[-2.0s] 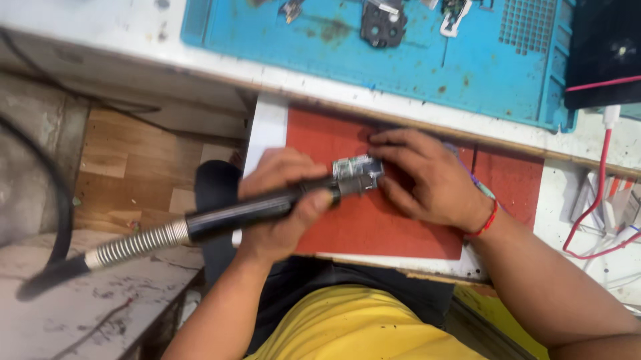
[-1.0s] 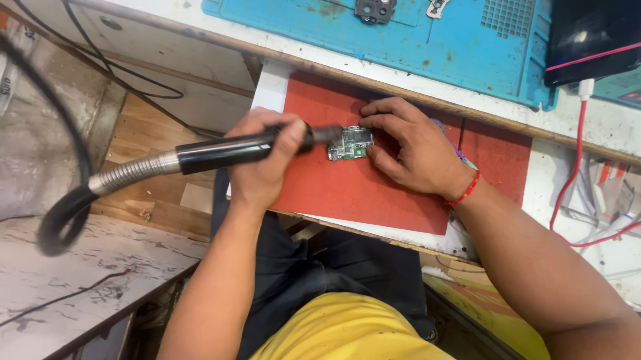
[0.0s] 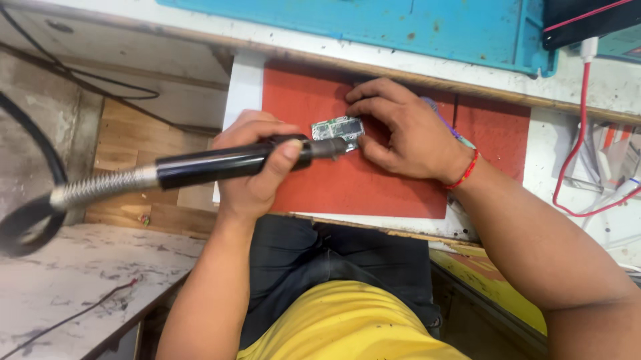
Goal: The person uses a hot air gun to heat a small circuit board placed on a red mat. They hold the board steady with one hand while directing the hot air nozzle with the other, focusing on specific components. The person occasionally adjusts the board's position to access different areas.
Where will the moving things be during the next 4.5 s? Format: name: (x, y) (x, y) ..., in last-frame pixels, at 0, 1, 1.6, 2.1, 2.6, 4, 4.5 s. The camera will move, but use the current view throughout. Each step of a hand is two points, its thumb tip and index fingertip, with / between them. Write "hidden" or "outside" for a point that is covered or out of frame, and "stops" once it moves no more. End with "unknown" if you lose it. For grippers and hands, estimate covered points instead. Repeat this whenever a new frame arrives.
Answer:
black hot air gun: (215, 165) (206, 163) (218, 170) (212, 163) (209, 166) (221, 187) (215, 181)
left hand: (290, 135)/(284, 127) (293, 128)/(283, 120) (293, 129)/(284, 121) (295, 134)/(284, 120) (300, 137)/(283, 119) (301, 153)/(283, 134) (299, 150)/(285, 132)

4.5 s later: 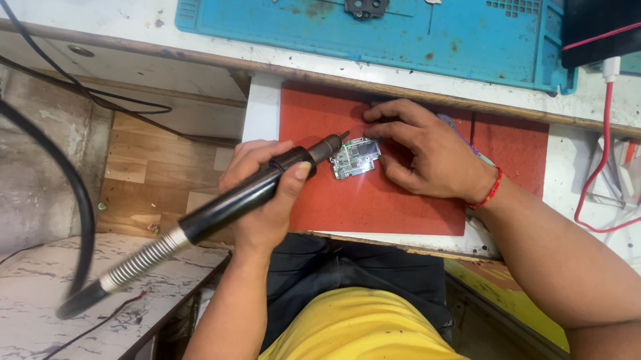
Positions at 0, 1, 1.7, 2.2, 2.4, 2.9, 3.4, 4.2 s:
black hot air gun: (230, 205) (239, 204) (213, 196) (236, 202) (227, 205) (230, 204) (241, 199) (240, 214)
left hand: (313, 173)/(298, 153) (324, 182)/(309, 158) (305, 172)/(290, 152) (323, 183)/(308, 159) (313, 178)/(298, 159) (315, 180)/(302, 162) (327, 180)/(308, 156) (313, 177)/(300, 159)

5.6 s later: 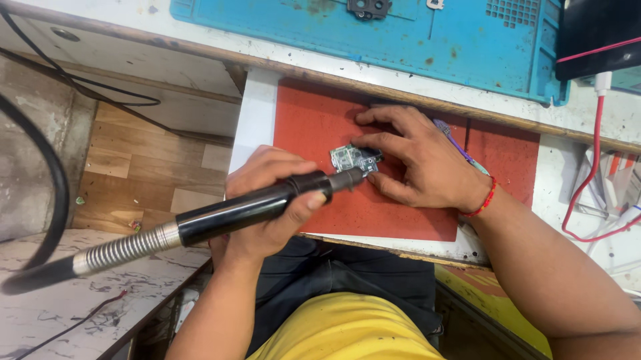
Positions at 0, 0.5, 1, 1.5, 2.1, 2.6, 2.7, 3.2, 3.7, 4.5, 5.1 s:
black hot air gun: (236, 213) (233, 211) (234, 210) (227, 207) (218, 200) (226, 199) (227, 205) (244, 202) (221, 208) stops
left hand: (315, 189)/(304, 162) (312, 179)/(297, 156) (319, 177)/(298, 153) (314, 170)/(296, 149) (309, 173)/(294, 152) (317, 174)/(301, 152) (312, 171)/(297, 151) (324, 184)/(309, 158) (303, 174)/(290, 153) (311, 172)/(294, 153) (306, 170)/(290, 152)
right hand: (376, 180)/(356, 137) (380, 162)/(365, 126) (378, 159)/(364, 126) (375, 159)/(366, 128) (374, 160)/(365, 129) (373, 161)/(365, 132) (373, 161)/(365, 132) (373, 165)/(360, 134) (373, 161)/(364, 132) stops

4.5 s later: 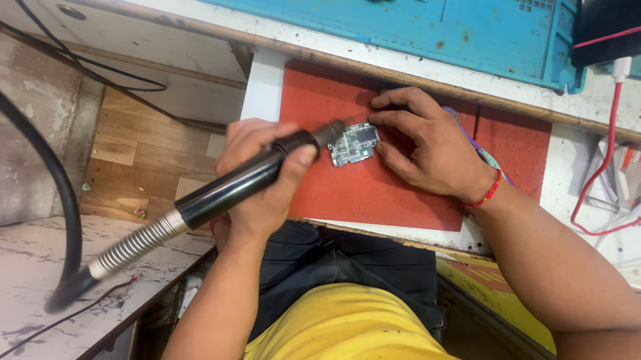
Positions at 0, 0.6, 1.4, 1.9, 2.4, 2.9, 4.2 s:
black hot air gun: (228, 189) (227, 193) (214, 187) (219, 186) (215, 186) (215, 189) (232, 189)
left hand: (319, 159)/(302, 140) (314, 157)/(298, 139) (299, 150)/(290, 135) (307, 153)/(296, 139) (307, 152)/(293, 136) (309, 159)/(295, 141) (319, 158)/(299, 137)

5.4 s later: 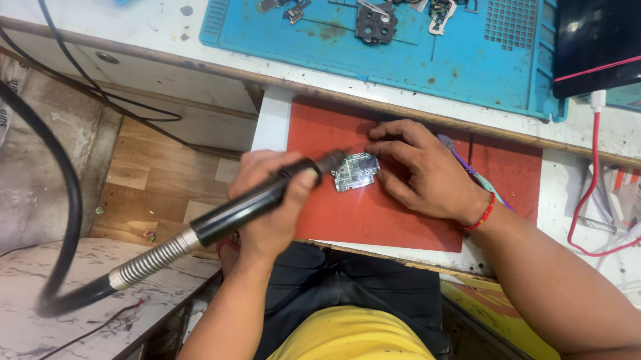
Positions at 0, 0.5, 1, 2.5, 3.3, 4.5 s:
black hot air gun: (240, 210) (235, 210) (231, 216) (229, 217) (244, 216) (250, 220)
left hand: (317, 179)/(304, 162) (317, 181)/(305, 166) (312, 196)/(299, 173) (312, 187)/(299, 172) (323, 189)/(304, 172) (329, 198)/(312, 175)
right hand: (382, 178)/(368, 148) (383, 176)/(369, 147) (378, 181)/(368, 154) (378, 194)/(365, 155) (378, 189)/(364, 149) (383, 179)/(370, 148)

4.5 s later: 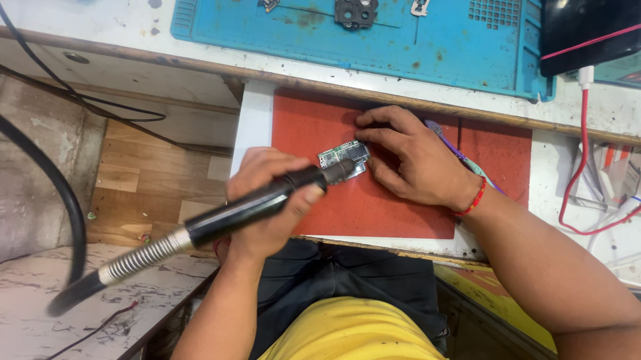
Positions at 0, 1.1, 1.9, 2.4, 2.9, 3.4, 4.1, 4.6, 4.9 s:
black hot air gun: (238, 213) (230, 209) (224, 206) (220, 210) (219, 208) (218, 207) (217, 207) (221, 208) (226, 213)
left hand: (318, 186)/(300, 164) (307, 177)/(292, 158) (310, 183)/(297, 164) (304, 173)/(289, 160) (300, 174)/(287, 159) (301, 176)/(290, 161) (300, 175)/(291, 164) (305, 176)/(292, 164) (303, 181)/(288, 165)

